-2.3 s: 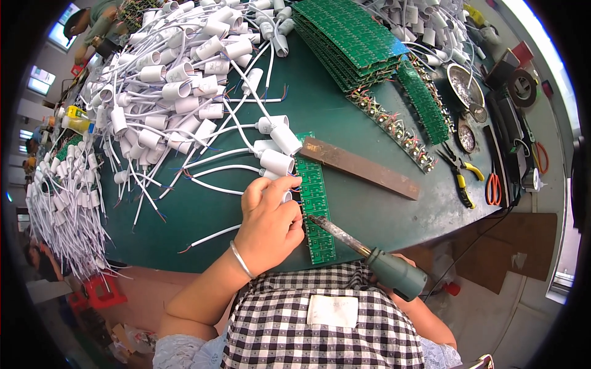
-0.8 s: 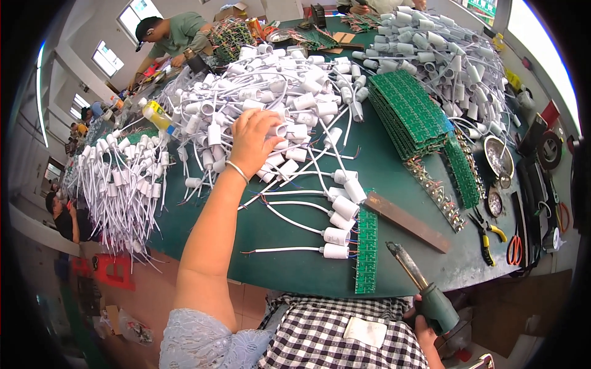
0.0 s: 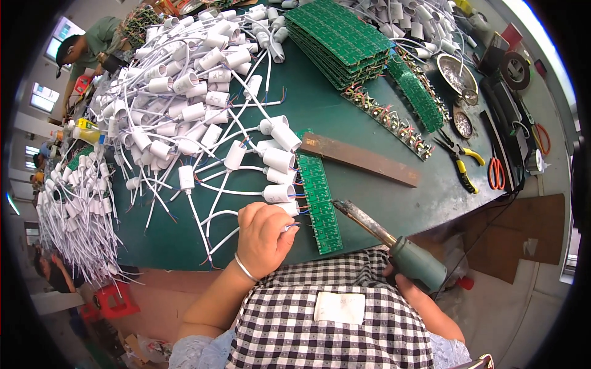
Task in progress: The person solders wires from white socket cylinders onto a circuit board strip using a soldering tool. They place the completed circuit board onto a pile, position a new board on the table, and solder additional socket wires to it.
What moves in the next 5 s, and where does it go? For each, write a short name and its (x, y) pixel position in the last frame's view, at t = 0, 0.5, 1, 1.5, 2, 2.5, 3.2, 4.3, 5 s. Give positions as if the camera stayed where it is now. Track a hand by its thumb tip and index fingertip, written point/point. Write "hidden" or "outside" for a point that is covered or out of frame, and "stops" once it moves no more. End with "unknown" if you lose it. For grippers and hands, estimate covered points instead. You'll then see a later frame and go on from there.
green soldering gun: (409, 257) (410, 255) (402, 262) (392, 260) (401, 261) (393, 262) (402, 260) (407, 261) (419, 246)
white socket with cable: (279, 228) (278, 240) (291, 226) (291, 225) (292, 225) (292, 225) (292, 226) (294, 228) (314, 198)
left hand: (294, 228)/(292, 221) (288, 241)/(289, 234) (298, 224)/(299, 220) (299, 222)/(300, 219) (299, 223)/(299, 221) (300, 222)/(300, 219) (302, 223)/(301, 219) (300, 226)/(303, 223) (263, 202)/(247, 188)
right hand: (391, 275)/(392, 254) (391, 273)/(391, 251) (386, 277)/(385, 262) (381, 275)/(381, 260) (384, 279)/(384, 261) (382, 277)/(381, 263) (385, 276)/(384, 258) (388, 280)/(386, 264) (402, 269)/(401, 240)

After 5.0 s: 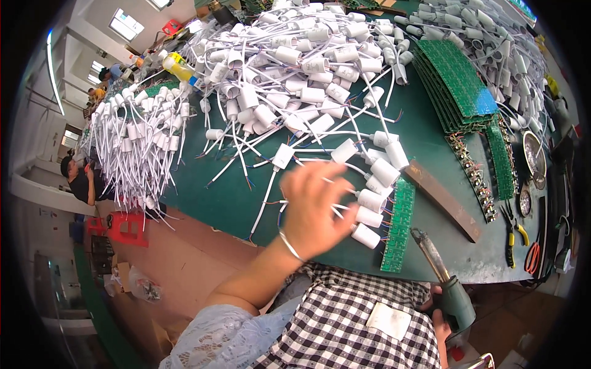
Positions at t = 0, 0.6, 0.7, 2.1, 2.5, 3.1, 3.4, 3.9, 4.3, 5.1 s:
green soldering gun: (453, 297) (448, 296) (450, 298) (432, 314) (429, 311) (441, 314) (438, 314) (432, 315) (428, 313) (450, 309)
white socket with cable: (283, 157) (323, 252) (335, 252) hidden hidden hidden (367, 243) hidden hidden hidden
left hand: (352, 206)/(346, 187) (326, 265)/(332, 246) (342, 263)/(344, 244) (366, 253)/(369, 250) unknown
right hand: (433, 312)/(440, 287) (429, 304)/(430, 289) (431, 307)/(434, 292) (418, 324)/(425, 306) (415, 325)/(423, 306) (423, 321)/(425, 308) (420, 321)/(425, 306) (414, 322)/(419, 308) (412, 325)/(425, 305) (432, 318)/(432, 301)

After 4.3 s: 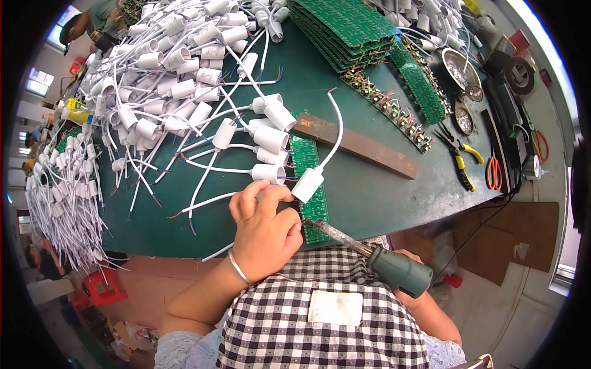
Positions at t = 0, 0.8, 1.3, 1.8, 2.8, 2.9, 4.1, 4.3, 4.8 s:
green soldering gun: (392, 268) (414, 256) (421, 241) (430, 232) (421, 250) (421, 250) (397, 274) (397, 274) (419, 264)
white socket with cable: hidden hidden (277, 229) (284, 210) (295, 204) stops
white socket with cable: hidden hidden hidden hidden (269, 229) (270, 228) (287, 242) stops
left hand: (291, 228)/(290, 228) (292, 229)/(290, 228) (273, 239)/(273, 221) (204, 161)/(211, 139) (287, 235)/(287, 226) (287, 235)/(288, 226) (298, 241)/(296, 239) stops
right hand: (379, 285)/(384, 260) (396, 273)/(391, 254) (405, 264)/(396, 239) (414, 252)/(404, 231) (403, 272)/(402, 242) (402, 273)/(402, 242) (387, 291)/(385, 272) (386, 291)/(385, 271) (399, 282)/(396, 270)

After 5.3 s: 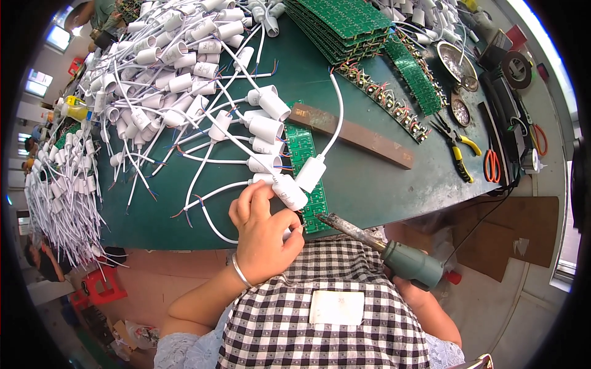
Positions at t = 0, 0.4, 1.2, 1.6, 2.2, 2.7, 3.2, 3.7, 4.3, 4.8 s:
green soldering gun: (404, 260) (398, 263) (407, 256) (396, 262) (504, 203) (526, 126) (429, 160) (428, 107) (449, 123) (459, 147)
green circuit board strip: (307, 169) (307, 169) (307, 169) (307, 169) (307, 169) (307, 169) (307, 169) (307, 169) (307, 169) (289, 176)
rusty metal bar: (351, 135) (351, 135) (351, 135) (351, 135) (351, 135) (351, 135) (351, 135) (359, 93) (369, 98) (369, 98)
white socket with cable: (284, 234) (284, 233) (285, 232) (285, 233) (274, 224) (274, 227) (266, 230) (258, 233) (258, 233) (236, 253)
left hand: (294, 232)/(292, 230) (294, 230)/(292, 228) (293, 231)/(293, 228) (293, 231)/(293, 229) (287, 223)/(284, 220) (286, 228)/(282, 226) (297, 209)/(293, 192) (336, 183)/(322, 155) (312, 165)/(317, 133) (309, 140)/(308, 82)
right hand: (386, 279)/(386, 263) (385, 279)/(383, 261) (392, 276)/(389, 257) (385, 276)/(383, 260) (487, 212)/(492, 189) (509, 125)/(513, 121) (432, 170)/(413, 137) (432, 99)/(417, 82) (445, 129)/(430, 109) (454, 152)/(439, 127)

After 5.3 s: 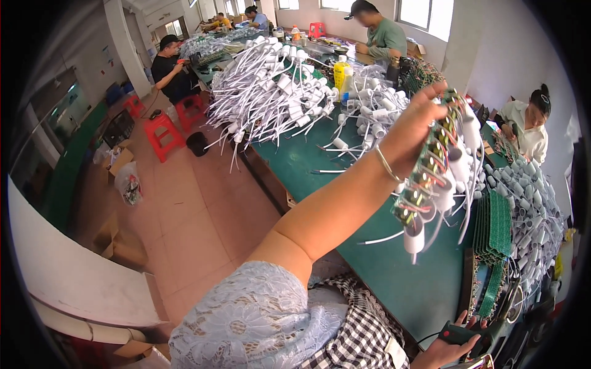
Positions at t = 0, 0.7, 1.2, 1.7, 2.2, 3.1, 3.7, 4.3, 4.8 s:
green soldering gun: (480, 336) (481, 329) (483, 323) (481, 310) (473, 294) (473, 300) (479, 300) stops
green circuit board strip: (428, 161) (206, 110) (279, 43) (282, 46) (276, 38) stops
green circuit board strip with white sockets: hidden hidden hidden (312, 71) (312, 71) (313, 70) (315, 68) (260, 33) (288, 96)
white socket with cable: (415, 238) (228, 160) hidden hidden hidden hidden hidden hidden hidden
left hand: (445, 111)/(446, 88) (189, 81)/(179, 72) (286, 48)/(272, 26) (288, 80)/(286, 55) (268, 66)/(275, 47) (326, 73)/(324, 75) (320, 67)/(318, 60) (256, 26)/(261, 26) (291, 97)/(296, 88)
right hand: (478, 338)/(483, 321) (483, 326)/(486, 312) (481, 318)/(483, 308) (477, 304)/(477, 294) (471, 288)/(471, 279) (474, 291)/(478, 285) (480, 294)/(483, 286) unknown

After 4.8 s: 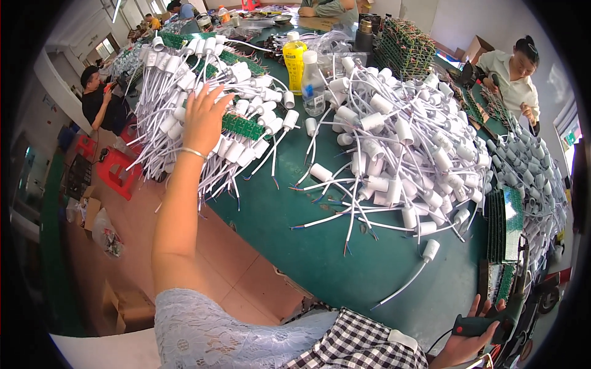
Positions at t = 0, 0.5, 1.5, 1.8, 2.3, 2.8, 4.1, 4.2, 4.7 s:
green soldering gun: (496, 324) (497, 334) (489, 367) outside outside outside (484, 364) (484, 361) (486, 351)
rusty metal bar: (483, 285) (483, 285) (483, 285) (477, 297) (471, 324) (477, 329) (477, 329) (477, 329) (473, 324)
green circuit board strip: hidden hidden (489, 298) (489, 298) (489, 298) (489, 296) (443, 315) stops
left hand: (231, 117)/(234, 101) (238, 146)/(228, 111) (462, 281)/(478, 275) (470, 301)/(482, 297) (462, 326)/(468, 321) (479, 300)/(487, 303) (443, 324)/(467, 315) (460, 307)/(480, 300) (450, 315)/(464, 304)
right hand: (497, 324)/(501, 304) (498, 334)/(503, 312) outside/(493, 355) outside/(485, 366) outside/(488, 359) outside/(485, 365) (480, 364)/(484, 351) (478, 363)/(482, 350) (481, 353)/(485, 342)

